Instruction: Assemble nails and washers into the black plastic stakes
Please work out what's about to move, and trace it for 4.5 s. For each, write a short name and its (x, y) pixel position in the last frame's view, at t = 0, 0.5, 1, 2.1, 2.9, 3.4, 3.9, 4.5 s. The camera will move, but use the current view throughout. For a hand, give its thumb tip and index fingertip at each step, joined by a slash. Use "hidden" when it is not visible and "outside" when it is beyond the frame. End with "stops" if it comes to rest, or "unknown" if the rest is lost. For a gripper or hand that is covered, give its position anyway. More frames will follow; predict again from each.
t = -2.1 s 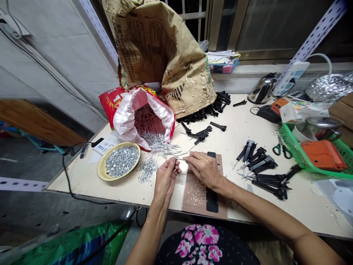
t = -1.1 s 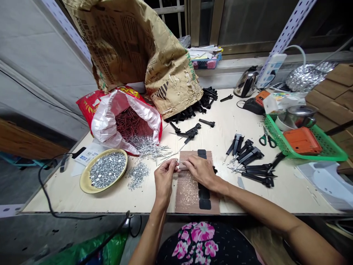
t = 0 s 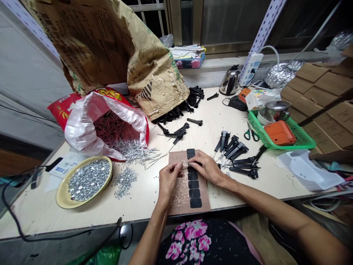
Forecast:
black plastic stake with nail: (202, 165) (209, 180) (209, 160) hidden hidden hidden hidden hidden
black plastic stake with nail: (179, 138) (179, 138) (179, 138) (182, 140) (178, 153) (183, 163) (187, 165) (190, 168)
left hand: (181, 164)/(183, 164) (176, 163)/(174, 158) (177, 163)/(174, 157) (159, 178)/(161, 172) (136, 176)/(138, 177) (155, 171)/(156, 169) (161, 168)/(163, 168) (167, 168)/(168, 166)
right hand: (192, 164)/(189, 163) (201, 171)/(200, 173) (201, 166)/(201, 169) (174, 148)/(174, 149) (164, 156)/(161, 155) (169, 170)/(162, 167) (173, 169)/(168, 167) (176, 170)/(175, 169)

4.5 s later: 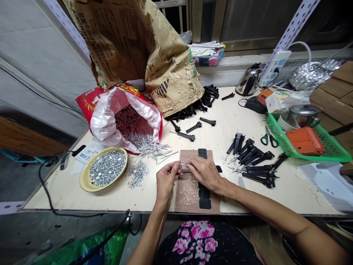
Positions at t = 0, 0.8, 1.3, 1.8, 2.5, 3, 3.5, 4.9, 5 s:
black plastic stake with nail: (201, 167) (204, 171) (206, 171) (212, 171) (222, 180) (223, 180) (225, 173) hidden hidden
black plastic stake with nail: (186, 136) (186, 136) (186, 136) (186, 136) (186, 136) (186, 136) (186, 136) (182, 139) (181, 148)
left hand: (180, 165)/(180, 163) (185, 165)/(184, 163) (188, 165)/(188, 164) (193, 165)/(192, 165) (189, 164)/(184, 156) (189, 163)/(184, 156) (189, 164)/(184, 156) (145, 176)/(147, 176) (144, 175)/(146, 176)
right hand: (189, 167)/(187, 166) (192, 166)/(193, 172) (196, 168)/(193, 167) (200, 168)/(197, 168) (213, 176)/(213, 178) (212, 172)/(212, 175) (213, 173)/(214, 174) (176, 141)/(172, 140) (175, 149)/(171, 148)

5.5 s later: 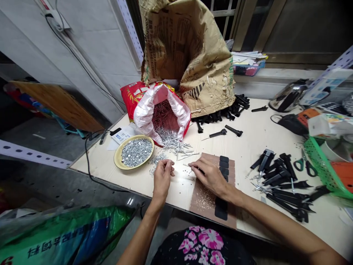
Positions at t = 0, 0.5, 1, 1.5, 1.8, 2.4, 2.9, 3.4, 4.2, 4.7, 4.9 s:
black plastic stake with nail: (203, 170) (212, 171) (218, 172) (218, 173) (220, 174) (242, 175) (248, 162) (244, 186) (242, 194) hidden hidden
left hand: (172, 162)/(172, 163) (191, 165)/(187, 163) (195, 166)/(194, 164) (197, 167)/(196, 164) (202, 168)/(200, 166) (211, 169)/(208, 166) (211, 169)/(206, 164) (211, 168)/(206, 163) (209, 168)/(205, 164) (206, 171)/(206, 167) (182, 174)/(184, 171)
right hand: (195, 169)/(189, 166) (199, 170)/(193, 165) (205, 169)/(201, 168) (205, 171)/(201, 167) (209, 170)/(206, 170) (234, 173)/(232, 175) (236, 175)/(234, 178) (233, 184)/(232, 186) (236, 184)/(233, 187) (233, 144)/(230, 142) (212, 137)/(209, 136)

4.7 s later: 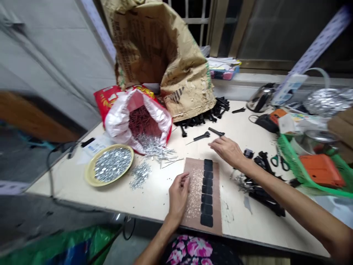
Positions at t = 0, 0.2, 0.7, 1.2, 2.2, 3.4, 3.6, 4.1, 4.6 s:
black plastic stake with nail: (202, 136) (201, 140) (207, 141) (184, 177) (194, 178) (197, 179) (198, 178) (202, 179) (227, 169)
left hand: (188, 180)/(188, 175) (163, 187)/(165, 183) (149, 177)/(149, 177) (156, 174)/(155, 176) (170, 174)/(169, 172) (177, 174)/(177, 171) (178, 173)/(178, 171) (181, 173)/(181, 170) (197, 179)/(191, 166)
right hand: (214, 148)/(211, 147) (195, 142)/(192, 141) (200, 141)/(198, 140) (176, 180)/(169, 176) (182, 178)/(179, 175) (186, 177)/(184, 177) (185, 177)/(186, 176) (190, 176)/(188, 176) (219, 172)/(219, 173)

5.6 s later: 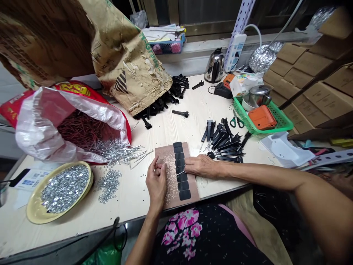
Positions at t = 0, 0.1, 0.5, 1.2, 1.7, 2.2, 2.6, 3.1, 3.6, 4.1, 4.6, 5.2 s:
black plastic stake with nail: (197, 166) (196, 166) (199, 137) hidden hidden hidden hidden hidden hidden hidden hidden hidden
black plastic stake: (180, 113) (180, 113) (180, 113) (156, 147) hidden hidden hidden hidden hidden hidden hidden hidden
black plastic stake: (146, 122) (146, 122) (146, 122) (146, 122) (155, 144) hidden hidden hidden hidden hidden hidden hidden
bunch of black plastic stakes: hidden hidden hidden hidden (143, 143) (129, 142) (131, 143) (129, 142) (133, 143) (131, 143) (116, 151) (102, 192)
left hand: (164, 165)/(157, 156) (163, 165)/(156, 157) (160, 166)/(153, 159) (141, 149)/(141, 137) (138, 148)/(133, 131) (134, 138)/(136, 137) (137, 138)/(139, 137) (136, 140)/(136, 135) (138, 140)/(140, 135) (138, 141)/(135, 136) (128, 149)/(130, 143) (114, 188)/(110, 178)
right hand: (188, 169)/(190, 172) (188, 168)/(191, 170) (195, 132)/(197, 134) (138, 129)/(144, 134) (140, 129)/(143, 133) (144, 112)/(149, 105) (163, 126)/(160, 118) (154, 127)/(155, 125) (164, 132)/(162, 131) (155, 125)/(156, 124) (133, 162)/(121, 149) (128, 156)/(130, 158)

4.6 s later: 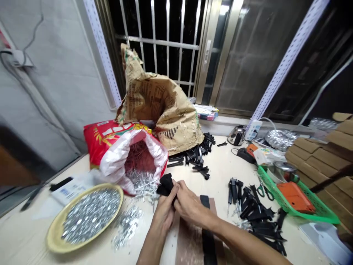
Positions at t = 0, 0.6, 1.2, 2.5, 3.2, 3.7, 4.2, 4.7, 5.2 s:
bunch of black plastic stakes: (167, 186) (140, 228) (146, 220) (147, 216) (150, 207) (146, 209) (160, 206) (147, 202) (152, 202)
silver nail: hidden hidden hidden hidden hidden hidden hidden (166, 198) (167, 180)
left hand: (178, 187)/(176, 182) (154, 228)/(147, 214) (151, 225)/(148, 211) (154, 220)/(148, 209) (158, 213)/(154, 206) (155, 213)/(151, 208) (162, 212)/(160, 201) (160, 207)/(155, 201) (164, 208)/(160, 204)
right hand: (178, 203)/(171, 186) (168, 195)/(166, 198) (170, 188)/(168, 187) (179, 197)/(179, 201) (167, 195)/(162, 192) (176, 191)/(176, 194) (165, 194)/(160, 194) (170, 198)/(172, 201) (175, 176)/(173, 177)

